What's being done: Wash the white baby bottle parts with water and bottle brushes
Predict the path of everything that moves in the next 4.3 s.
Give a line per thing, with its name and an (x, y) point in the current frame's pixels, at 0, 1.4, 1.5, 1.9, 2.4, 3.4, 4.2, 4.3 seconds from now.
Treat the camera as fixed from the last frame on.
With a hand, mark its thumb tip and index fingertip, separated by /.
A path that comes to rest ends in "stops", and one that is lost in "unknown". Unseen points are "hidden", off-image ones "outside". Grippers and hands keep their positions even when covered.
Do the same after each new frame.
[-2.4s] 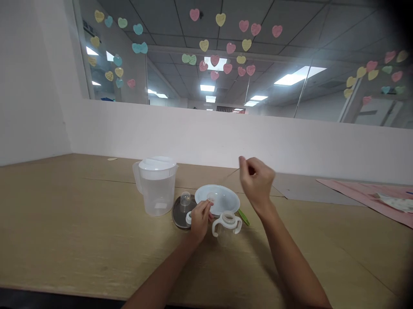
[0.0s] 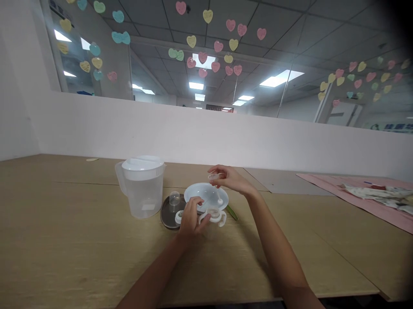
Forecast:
white screw collar ring: (179, 217) (182, 207) (182, 207) (183, 207) (191, 193) stops
clear silicone nipple with weighted straw: (214, 177) (213, 190) (213, 198) hidden hidden hidden hidden hidden
left hand: (208, 214)/(204, 203) (175, 202)/(170, 196) unknown
right hand: (212, 181)/(209, 173) (211, 200)/(206, 190) (213, 208)/(209, 198) (188, 208)/(186, 202) (195, 193)/(193, 189) (192, 192)/(191, 190) stops

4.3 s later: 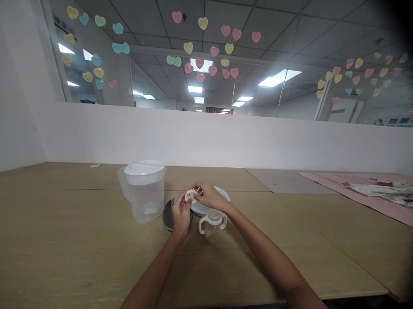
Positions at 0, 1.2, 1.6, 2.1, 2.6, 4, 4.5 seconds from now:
white screw collar ring: (191, 196) (192, 196) (194, 199) (193, 198) (195, 192) (212, 209) (214, 215)
clear silicone nipple with weighted straw: hidden (195, 191) (195, 193) (195, 194) (199, 187) (212, 203) (214, 208)
left hand: (192, 199)/(190, 192) (193, 198)/(195, 192) (195, 197)/(196, 190) (193, 199)/(193, 191) (187, 194)/(191, 188) (217, 225)/(208, 200) (218, 225)/(207, 201)
right hand: (195, 196)/(190, 192) (195, 192)/(193, 191) (194, 191)/(196, 193) (196, 190)/(195, 193) (198, 184)/(197, 183) (213, 201)/(208, 201) (223, 203)/(205, 206)

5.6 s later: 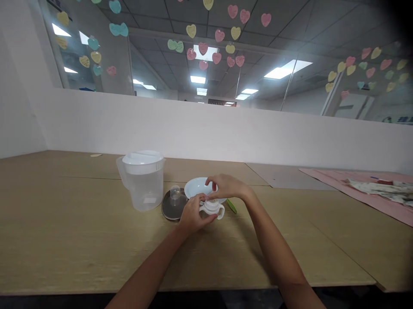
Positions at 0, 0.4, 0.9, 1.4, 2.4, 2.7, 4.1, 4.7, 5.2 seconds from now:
clear dome bottle cap: (176, 195) (176, 195) (176, 195) (176, 195) (182, 189) (209, 200) (209, 204) (209, 204) (213, 203)
left hand: (214, 215)/(207, 197) (214, 215)/(206, 195) (215, 217)/(206, 194) (209, 216)/(209, 201) (185, 195)/(174, 187) (207, 210)/(206, 198) (206, 210)/(207, 196) (207, 211)/(207, 196) (216, 219)/(207, 191)
right hand: (208, 199)/(207, 189) (204, 198)/(204, 187) (214, 211)/(209, 192) (209, 207)/(211, 194) (206, 222)/(211, 197) (206, 221)/(213, 194) stops

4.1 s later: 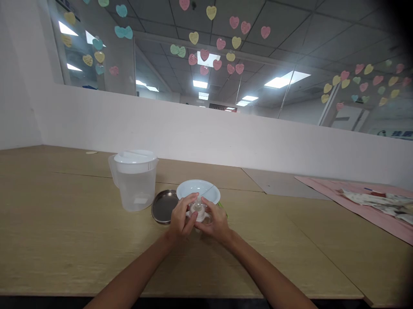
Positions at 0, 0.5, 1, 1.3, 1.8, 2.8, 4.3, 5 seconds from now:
clear dome bottle cap: (198, 207) (198, 206) (203, 206) (205, 206) (215, 205) (207, 199) hidden hidden
left hand: (195, 213)/(197, 199) (196, 214)/(197, 198) (205, 223)/(198, 193) (207, 226)/(198, 198) (207, 221)/(200, 196) (206, 216)/(204, 197) (204, 218)/(196, 192) (208, 222)/(199, 194)

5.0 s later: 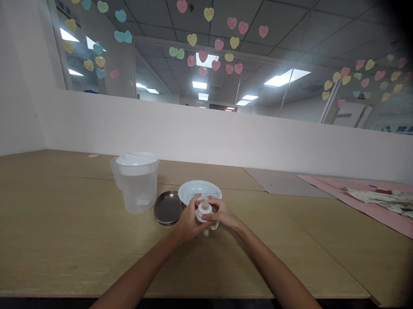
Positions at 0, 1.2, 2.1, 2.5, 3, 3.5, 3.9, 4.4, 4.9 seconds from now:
white screw collar ring: (204, 211) (225, 184) (232, 183) (229, 186) (227, 187) (232, 186) (235, 185) (226, 187) (216, 193)
clear silicone nipple with weighted straw: (205, 205) (230, 179) (237, 181) (233, 183) (228, 182) (235, 183) (241, 185) (226, 186) (220, 189)
left hand: (210, 222)/(200, 195) (211, 221)/(199, 193) (212, 221)/(201, 194) (211, 220)/(203, 197) (211, 220)/(206, 200) stops
right hand: (202, 217)/(199, 205) (223, 190)/(220, 185) (230, 186)/(232, 184) (228, 187)/(229, 187) (225, 189)/(229, 184) unknown

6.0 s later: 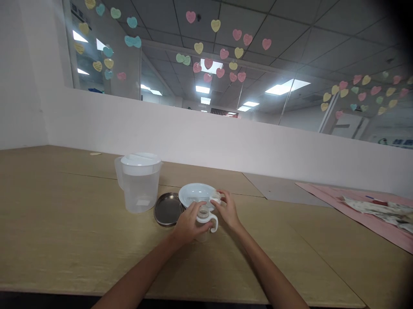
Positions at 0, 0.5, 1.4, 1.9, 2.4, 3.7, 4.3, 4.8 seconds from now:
translucent plastic pitcher with white lid: (140, 183) (140, 183) (154, 181) (160, 180) (165, 182) (163, 180) (174, 177) (144, 178)
white screw collar ring: (215, 202) (208, 203) (195, 205) stops
right hand: (214, 201)/(217, 192) (210, 204)/(207, 205) (208, 214)/(205, 210) (205, 214)/(201, 211) (205, 213)/(201, 211) (205, 210)/(203, 207) stops

